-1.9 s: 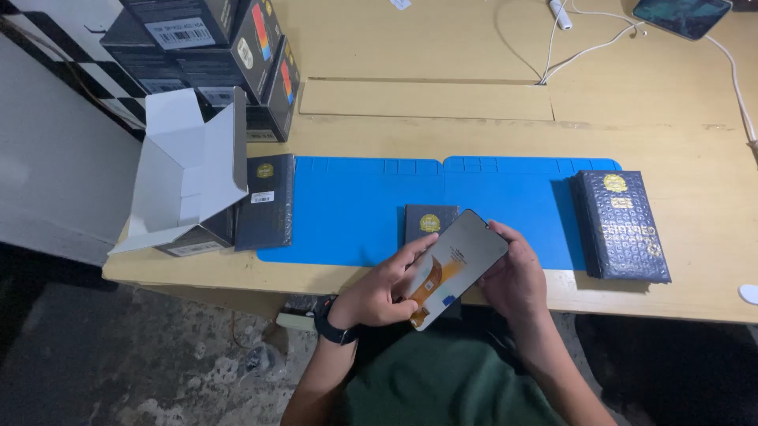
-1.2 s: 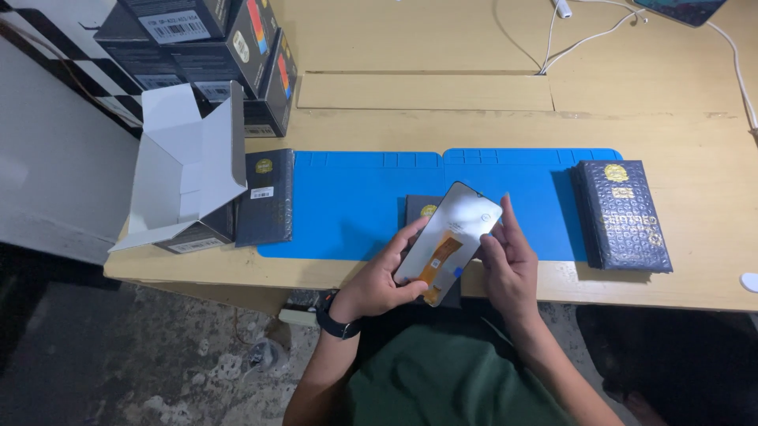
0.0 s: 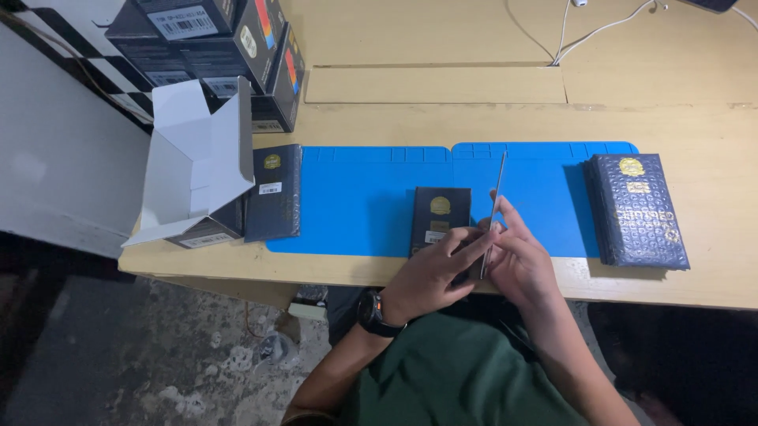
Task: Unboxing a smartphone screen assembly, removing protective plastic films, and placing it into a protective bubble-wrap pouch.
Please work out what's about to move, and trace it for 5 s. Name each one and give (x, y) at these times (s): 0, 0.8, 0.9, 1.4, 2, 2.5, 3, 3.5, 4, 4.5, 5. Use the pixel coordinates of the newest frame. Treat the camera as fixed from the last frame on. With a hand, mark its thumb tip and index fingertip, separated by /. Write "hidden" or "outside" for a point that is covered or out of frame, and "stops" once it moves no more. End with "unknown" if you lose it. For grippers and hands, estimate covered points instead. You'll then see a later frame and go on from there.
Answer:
smartphone screen assembly with orange flex cable: (493, 218) (490, 217) (488, 218) (485, 221) (477, 233) (465, 251) (463, 254) (457, 257) (460, 254) (480, 233) (509, 220)
left hand: (478, 279)/(500, 233) (486, 284)/(504, 252) (488, 284)/(507, 252) (485, 293)/(501, 262) (481, 292)/(494, 275) (465, 271)/(470, 259) (444, 226)/(449, 212) (439, 230)/(443, 216) (450, 244)/(448, 233) (474, 285)/(481, 277) (447, 257)/(482, 259)
right hand: (493, 237)/(493, 194) (494, 238)/(493, 196) (494, 239)/(492, 198) (494, 241)/(489, 200) (487, 248)/(482, 199) (477, 263)/(470, 206) (473, 267)/(465, 213) (472, 270)/(462, 213) (470, 265)/(462, 207) (488, 250)/(495, 195) (502, 237)/(500, 200)

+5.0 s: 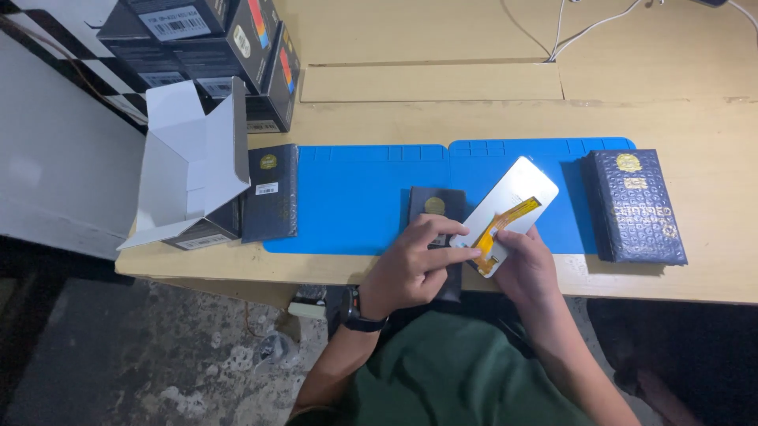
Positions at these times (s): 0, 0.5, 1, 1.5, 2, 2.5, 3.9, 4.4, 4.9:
smartphone screen assembly with orange flex cable: (505, 217) (486, 211) (451, 203) (455, 210) (457, 211) (452, 206) (437, 202) (445, 213) (444, 212)
clear protective film with gold print: hidden hidden (454, 202) (457, 209) (460, 210) (457, 207) (443, 260) (447, 252) (447, 248)
left hand: (443, 254)/(477, 256) (433, 246)/(442, 237) (398, 234)/(401, 237) (398, 238)/(402, 234) (412, 250)/(407, 231) (405, 242)/(398, 220) (378, 234)/(368, 206) (384, 233)/(378, 207) (384, 235)/(378, 208)
right hand: (498, 233)/(496, 196) (521, 232)/(506, 182) (519, 222)/(519, 194) (525, 220)/(528, 205) (525, 219)/(528, 211) (506, 232)/(505, 233) (505, 252)/(501, 260) (515, 249)/(512, 252) (518, 245)/(515, 246)

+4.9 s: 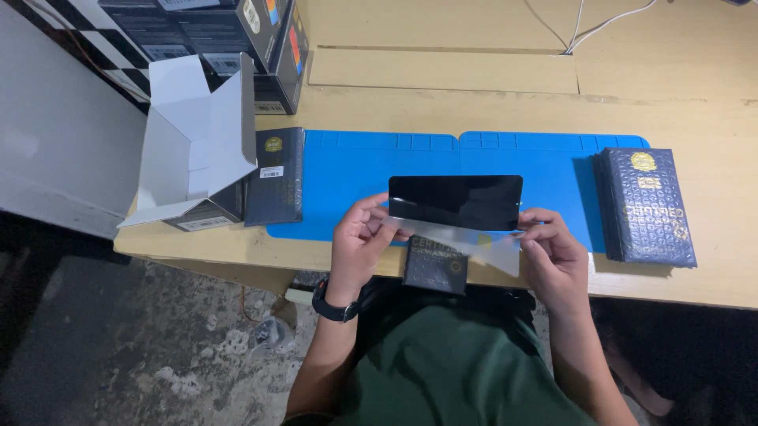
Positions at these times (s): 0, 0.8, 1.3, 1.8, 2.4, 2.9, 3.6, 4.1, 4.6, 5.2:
smartphone screen assembly with orange flex cable: (455, 204) (456, 216) (451, 225) (450, 233) (456, 240) (458, 242) (461, 239) (459, 239) (456, 236) (451, 222)
clear protective film with gold print: (456, 240) (457, 216) (453, 225) (452, 232) (457, 236) (459, 231) (463, 230) (464, 235) (461, 233) (454, 221)
left hand: (392, 224)/(387, 196) (392, 229)/(387, 193) (395, 241)/(403, 202) (390, 225)/(403, 205) (385, 224)/(398, 223) (390, 222)/(402, 225) (396, 226)/(407, 224) (395, 227)/(407, 224) (394, 225)/(406, 221) (394, 220)/(405, 210)
right hand: (529, 240)/(525, 241) (522, 243)/(518, 236) (521, 248)/(518, 240) (519, 252)/(515, 250) (529, 245)/(525, 246) (536, 235)/(531, 237) (541, 235)/(535, 235) stops

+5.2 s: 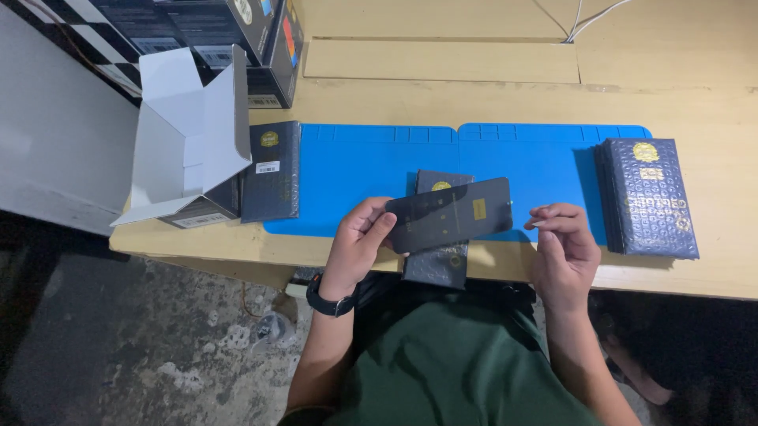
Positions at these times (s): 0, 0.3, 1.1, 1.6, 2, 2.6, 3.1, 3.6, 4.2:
smartphone screen assembly with orange flex cable: (449, 215) (435, 187) (452, 188) (459, 198) (458, 197) (466, 211) (472, 224) (474, 224) (468, 190)
clear protective film with gold print: (451, 214) (437, 186) (453, 187) (460, 197) (459, 196) (467, 211) (473, 224) (475, 224) (469, 189)
left hand: (390, 214)/(402, 204) (376, 216)/(377, 201) (400, 228)/(397, 208) (402, 232)/(401, 213) (402, 232)/(402, 214) (403, 237)/(402, 220) (412, 242)/(414, 225) (408, 241)/(411, 223) (406, 225)/(406, 209)
right hand: (545, 231)/(539, 229) (539, 232)/(534, 231) (503, 247)/(500, 209) (495, 249)/(498, 198) (501, 243)/(516, 186) (522, 228)/(525, 187) (536, 225)/(517, 239) (547, 223)/(524, 249) (480, 244)/(463, 231)

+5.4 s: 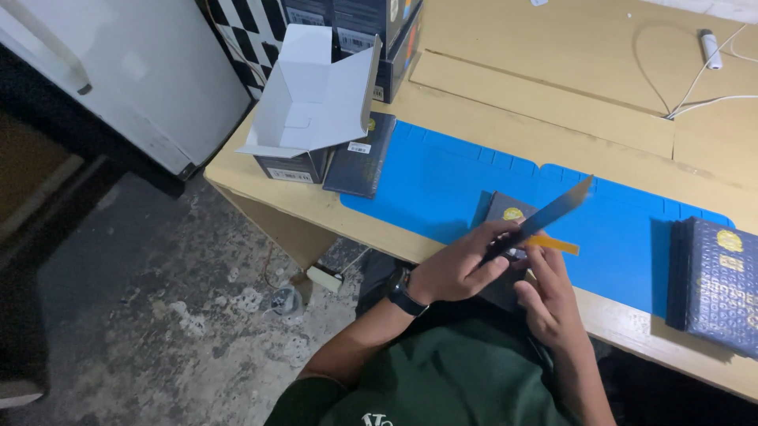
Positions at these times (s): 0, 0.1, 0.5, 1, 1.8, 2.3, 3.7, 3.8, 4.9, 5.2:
smartphone screen assembly with orange flex cable: (535, 222) (533, 213) (509, 204) (513, 212) (469, 185) (458, 183) (466, 186) (467, 185) (473, 189) (475, 188)
left hand: (508, 261)/(521, 225) (499, 254)/(515, 223) (487, 235)/(502, 205) (489, 237)/(503, 204) (463, 218)/(464, 182) (452, 213)/(453, 179) (463, 215)/(459, 181) (462, 217)/(459, 183) (471, 227)/(463, 188) (481, 229)/(470, 186)
right hand: (517, 280)/(519, 234) (515, 281)/(521, 233) (515, 282)/(516, 238) (524, 281)/(529, 242) (525, 247)/(518, 233) (497, 247)/(501, 231) (496, 234)/(493, 235) (497, 233)/(494, 235) (496, 239)/(494, 238) (501, 240)/(497, 242)

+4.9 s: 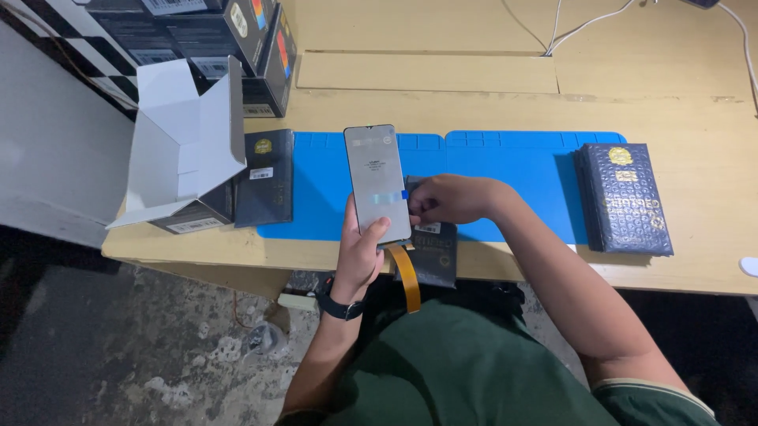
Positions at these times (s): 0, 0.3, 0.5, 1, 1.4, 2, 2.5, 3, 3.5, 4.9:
smartphone screen assembly with orange flex cable: (378, 185) (377, 184) (378, 185) (380, 186) (382, 185) (382, 186) (382, 188) (385, 187) (387, 188) (404, 192)
small white barcode sticker: (429, 227) (429, 227) (429, 227) (433, 227) (437, 224) (455, 221) (436, 176) (431, 184) (426, 186) (411, 195)
left hand: (387, 222)/(370, 185) (393, 223)/(374, 183) (393, 225)/(374, 183) (397, 227)/(377, 183) (400, 227)/(381, 184) (398, 229)/(378, 184) (397, 230)/(381, 184) (398, 229)/(385, 183) (401, 228)/(393, 185) (416, 243)/(410, 198)
right hand: (418, 224)/(418, 223) (423, 224)/(421, 226) (423, 223)/(421, 226) (428, 223)/(430, 226) (437, 219)/(440, 222) (451, 211)/(448, 216) (441, 180)/(436, 169) (439, 183)/(435, 178) (431, 187)/(428, 177) (420, 186)/(418, 188)

